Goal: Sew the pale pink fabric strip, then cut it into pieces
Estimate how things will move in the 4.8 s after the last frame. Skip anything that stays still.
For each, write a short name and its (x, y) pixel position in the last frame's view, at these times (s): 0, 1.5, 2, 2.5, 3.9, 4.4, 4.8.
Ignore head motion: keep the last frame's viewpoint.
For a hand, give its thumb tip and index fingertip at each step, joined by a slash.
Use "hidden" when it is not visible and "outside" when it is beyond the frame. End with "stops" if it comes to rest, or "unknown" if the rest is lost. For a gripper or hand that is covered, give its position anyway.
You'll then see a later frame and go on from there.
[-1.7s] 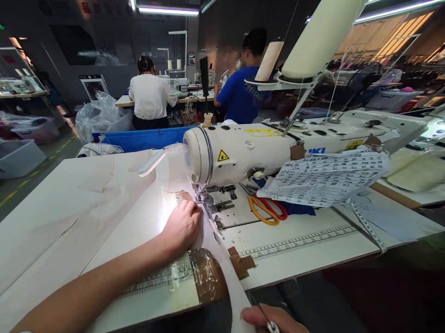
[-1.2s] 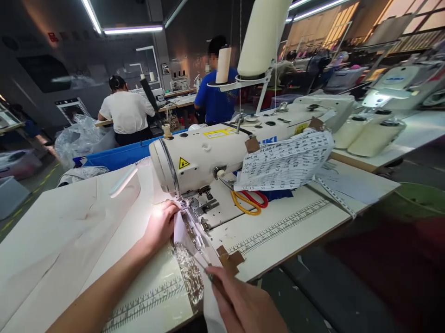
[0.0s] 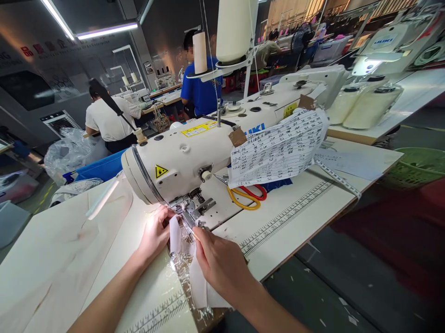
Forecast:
pale pink fabric piece: (191, 259) (203, 254) (203, 256) (207, 267) (196, 265) (193, 266) (175, 287)
slim metal awl: (193, 227) hidden hidden (225, 276) (202, 246) (199, 242) (168, 283)
left hand: (178, 217)/(174, 224) (178, 239)/(188, 225) (176, 237)/(186, 223) (181, 229)/(184, 226) (171, 238)/(184, 229) (173, 233)/(182, 224) (181, 226)/(183, 230)

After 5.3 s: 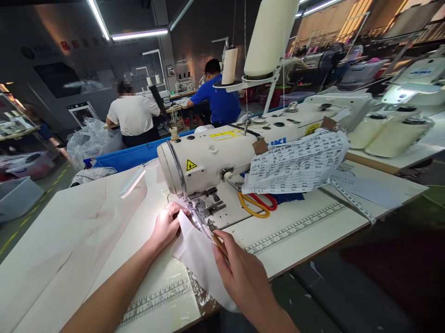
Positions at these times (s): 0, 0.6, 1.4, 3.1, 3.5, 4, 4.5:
pale pink fabric piece: (196, 252) (195, 251) (197, 251) (212, 272) (210, 272) (209, 270) (207, 262)
slim metal awl: (213, 238) (203, 228) (202, 224) hidden (228, 275) (222, 270) (214, 257)
left hand: (187, 212)/(188, 216) (188, 209)/(188, 217) (189, 211)/(187, 216) (190, 234)/(198, 218) (193, 235)/(199, 221) (196, 246)/(202, 227) (192, 239)/(201, 225)
right hand: (218, 246)/(212, 236) (211, 235)/(204, 232) (210, 234)/(203, 229) unknown

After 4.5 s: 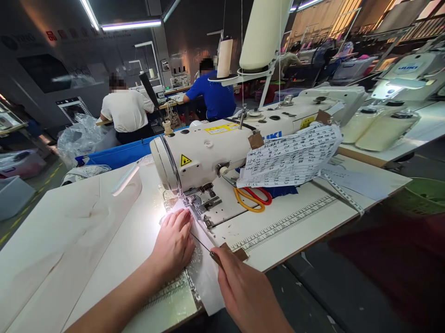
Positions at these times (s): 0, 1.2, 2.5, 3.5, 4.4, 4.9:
pale pink fabric piece: (203, 257) (201, 240) (177, 210) (163, 196) (160, 191) (152, 184)
pale pink fabric piece: (80, 236) (80, 236) (80, 236) (80, 236) (80, 236) (80, 247)
slim metal awl: (210, 253) (227, 254) (232, 253) hidden hidden hidden
left hand: (188, 235)/(197, 221) (195, 239)/(197, 223) (196, 239)/(197, 225) (186, 224)/(189, 226) (176, 219)/(185, 212) (50, 281)/(62, 266)
right hand: (228, 266)/(211, 254) (236, 263)/(224, 252) (236, 261)/(226, 250) (199, 241)/(190, 234) (196, 248)/(189, 236) unknown

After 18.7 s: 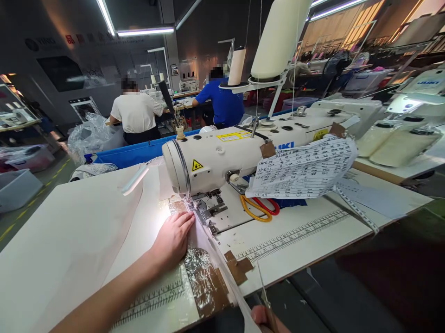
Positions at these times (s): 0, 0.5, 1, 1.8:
pale pink fabric piece: (214, 252) (214, 255) (216, 261) (211, 263)
slim metal awl: hidden hidden (234, 273) (219, 247)

